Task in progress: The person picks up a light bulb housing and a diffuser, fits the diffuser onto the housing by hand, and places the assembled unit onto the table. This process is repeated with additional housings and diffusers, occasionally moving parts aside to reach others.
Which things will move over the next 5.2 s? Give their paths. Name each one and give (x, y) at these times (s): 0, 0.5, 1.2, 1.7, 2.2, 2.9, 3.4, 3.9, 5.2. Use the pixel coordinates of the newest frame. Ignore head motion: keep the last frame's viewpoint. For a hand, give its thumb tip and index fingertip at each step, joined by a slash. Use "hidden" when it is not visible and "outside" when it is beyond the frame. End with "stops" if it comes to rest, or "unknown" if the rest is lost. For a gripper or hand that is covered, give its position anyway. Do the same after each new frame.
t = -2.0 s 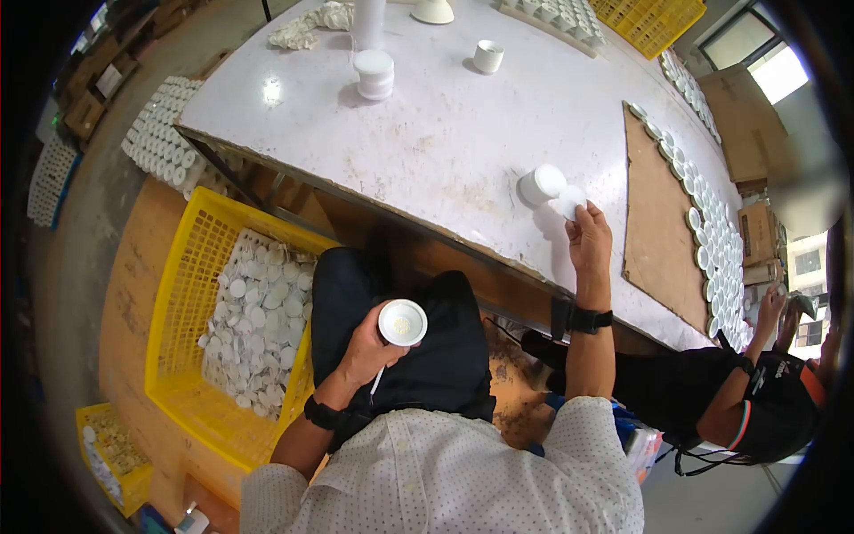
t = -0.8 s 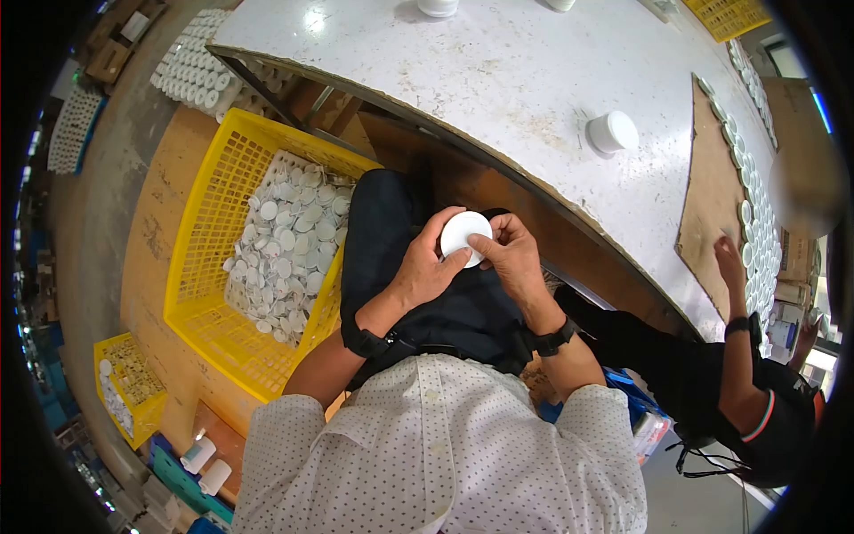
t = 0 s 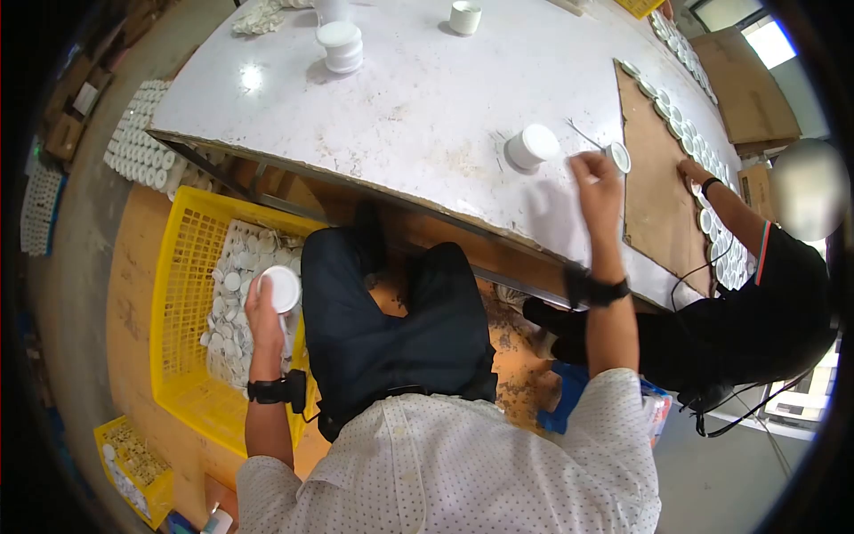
white bulb housing with wire: (618, 159) (623, 154) (409, 305) (392, 304) (392, 308) (407, 288) (399, 293) (399, 294) (249, 338)
white round diffuser: (539, 142) (539, 142) (539, 142) (542, 143) (557, 160) (455, 259) (408, 284) (408, 286) (249, 337)
white bulb housing with wire: hidden hidden hidden hidden hidden hidden hidden (599, 175) (593, 125)
left hand: (267, 278)/(270, 270) (248, 359)/(241, 357) (416, 329)/(413, 273) (404, 328)/(393, 279) (406, 332)/(396, 286) (418, 313)/(411, 256) (409, 288)/(408, 261) (402, 282)/(405, 261) (248, 348)/(236, 342)
right hand: (572, 162)/(581, 159) (610, 150)/(631, 152) (423, 340)/(396, 276) (548, 140)/(554, 159) (566, 157)/(560, 165) (474, 271)/(466, 256) (439, 307)/(417, 285) (424, 311)/(414, 289) (577, 131)/(607, 118)

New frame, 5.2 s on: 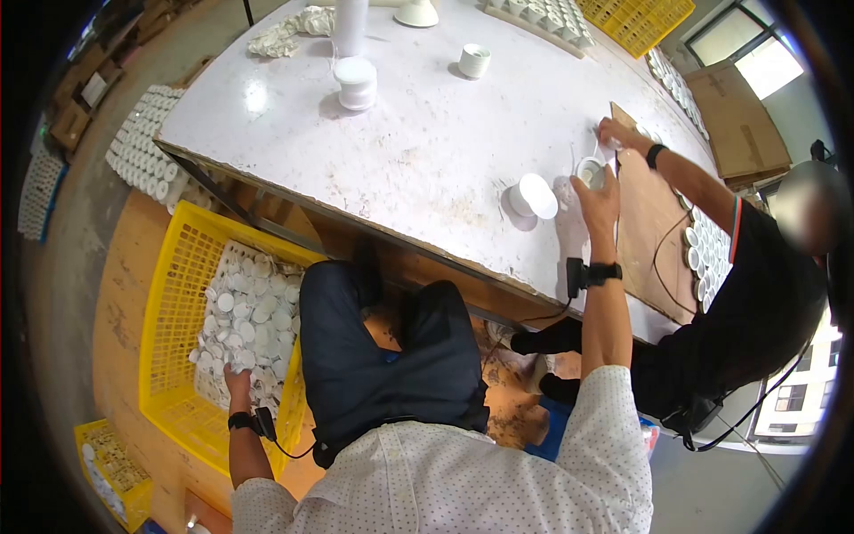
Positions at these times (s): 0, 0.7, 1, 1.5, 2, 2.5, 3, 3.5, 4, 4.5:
white bulb housing with wire: (590, 174) (420, 357) (412, 360) (404, 363) (414, 340) (409, 339) (405, 340) (283, 314) hidden hidden
white round diffuser: (538, 195) (538, 195) (538, 195) (538, 194) (506, 270) (415, 330) (408, 336) (291, 306) hidden hidden
left hand: (240, 371)/(228, 363) (419, 371)/(411, 307) (422, 382)/(412, 320) (419, 389)/(402, 329) (422, 368)/(405, 312) (423, 348)/(405, 307) (410, 339)/(401, 311) (298, 309)/(278, 294) (249, 368)/(239, 365) (309, 297)/(315, 295)
right hand: (574, 180)/(604, 167) (438, 374)/(412, 325) (437, 385)/(417, 330) (547, 201)/(544, 212) (515, 270)/(505, 267) (424, 327)/(427, 319) (417, 327)/(432, 327) (457, 306)/(459, 306) (542, 268)/(542, 273) (563, 255)/(563, 257)

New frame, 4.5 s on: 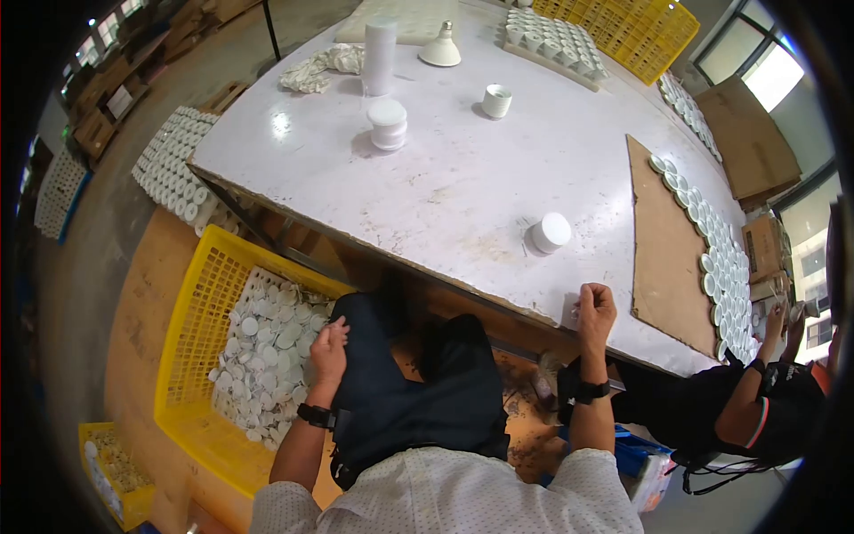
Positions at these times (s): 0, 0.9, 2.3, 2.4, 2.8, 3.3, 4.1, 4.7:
white round diffuser: (555, 228) (555, 228) (555, 228) (555, 228) (561, 226) (567, 266) (447, 351) (444, 359)
left hand: (338, 326)/(344, 325) (366, 336)/(366, 332) (452, 377)/(445, 337) (443, 380)/(437, 342) (436, 386)/(432, 352) (443, 382)/(439, 341) (447, 353)/(442, 329) (442, 355)/(439, 336)
right hand: (583, 287)/(582, 290) (578, 291)/(578, 294) (500, 314)/(520, 279) (554, 242)/(574, 237) (568, 223)/(571, 238) (576, 269)/(571, 270) (470, 374)/(455, 354) (460, 379)/(451, 364)

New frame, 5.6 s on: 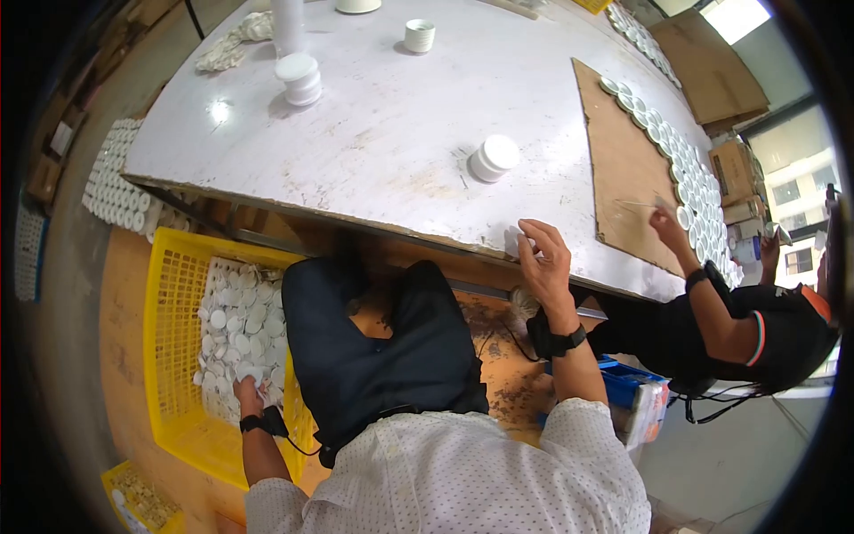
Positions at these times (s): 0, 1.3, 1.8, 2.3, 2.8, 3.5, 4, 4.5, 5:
white bulb housing with wire: hidden (493, 247) (359, 316) (365, 322) (376, 318) (390, 311) (386, 316) (251, 312) hidden
white round diffuser: (500, 152) (500, 152) (500, 152) (503, 155) (523, 203) (389, 309) (384, 315) (251, 311) hidden
left hand: (250, 377)/(243, 369) (416, 322)/(398, 268) (382, 334)/(356, 295) (385, 340)/(361, 306) (396, 337)/(374, 299) (392, 315)/(388, 286) (381, 314)/(381, 290) (242, 308)/(242, 298) (235, 388)/(224, 381)
right hand: (522, 240)/(523, 224) (481, 275)/(507, 218) (506, 158)/(531, 148) (520, 152)/(521, 163) (535, 204)/(530, 196) (417, 331)/(395, 317) (407, 334)/(391, 323) (539, 205)/(551, 186) (587, 163)/(611, 161)

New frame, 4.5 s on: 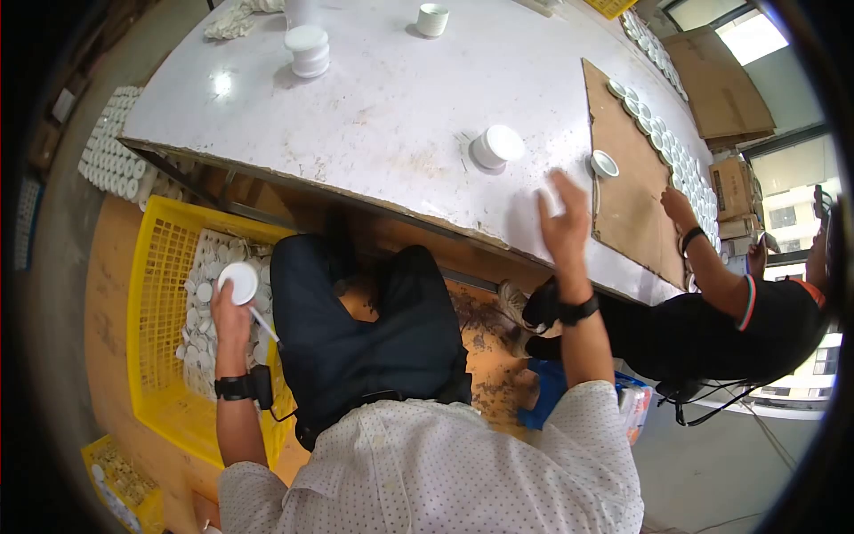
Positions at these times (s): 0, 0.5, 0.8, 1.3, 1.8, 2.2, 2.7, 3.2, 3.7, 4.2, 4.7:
white bulb housing with wire: (603, 164) (602, 161) (597, 162) (386, 281) (349, 292) (354, 294) (370, 285) (371, 284) (366, 292) (297, 272) (208, 339)
white round diffuser: (503, 143) (503, 143) (503, 143) (503, 143) (504, 142) (509, 147) (515, 201) (386, 276) (375, 284) (297, 269) (208, 338)
left hand: (228, 279)/(230, 269) (217, 363)/(206, 356) (242, 314)/(234, 304) (415, 304)/(381, 250) (380, 308)/(346, 265) (380, 312)/(349, 270) (391, 304)/(366, 257) (397, 302)/(383, 255) (371, 282)/(375, 256) (301, 270)/(294, 243) (208, 340)/(199, 329)
right hand: (539, 196)/(552, 177) (589, 161)/(612, 161) (583, 165)/(616, 160) (383, 319)/(397, 238) (513, 141)/(519, 159) (525, 149)/(526, 161) (519, 201)/(518, 188) (417, 304)/(394, 286) (393, 311)/(380, 296) (484, 233)/(487, 205) (596, 173)/(611, 170)

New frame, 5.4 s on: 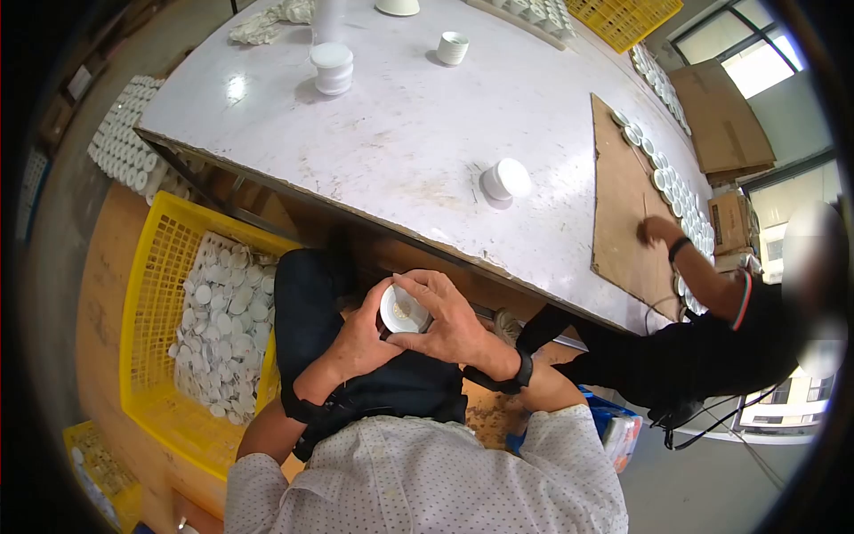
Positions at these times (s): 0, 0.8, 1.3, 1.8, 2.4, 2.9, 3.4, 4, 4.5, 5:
white bulb housing with wire: (404, 308) (375, 318) (394, 303) (388, 311) (388, 318) (373, 310) (241, 293) hidden hidden hidden
white round diffuser: (512, 178) (524, 202) (454, 264) (396, 303) (395, 310) (380, 303) (238, 293) hidden hidden hidden
white bulb housing with wire: hidden hidden hidden hidden hidden hidden (614, 229) (605, 225) (406, 298) (369, 313)
left hand: (409, 339)/(396, 276) (388, 342)/(371, 295) (408, 326)/(392, 275) (395, 308)/(388, 279) (394, 315)/(388, 287) (387, 308)/(373, 285) (240, 283)/(231, 278) (227, 333)/(220, 327) (414, 326)/(402, 270) (386, 337)/(365, 295)
right hand: (399, 338)/(398, 277) (534, 198)/(527, 205) (465, 278)/(459, 257) (421, 328)/(401, 302) (408, 334)/(401, 311) (419, 331)/(415, 304) (535, 253)/(546, 234) (593, 225)/(620, 218) (404, 325)/(411, 259) (521, 173)/(526, 188)

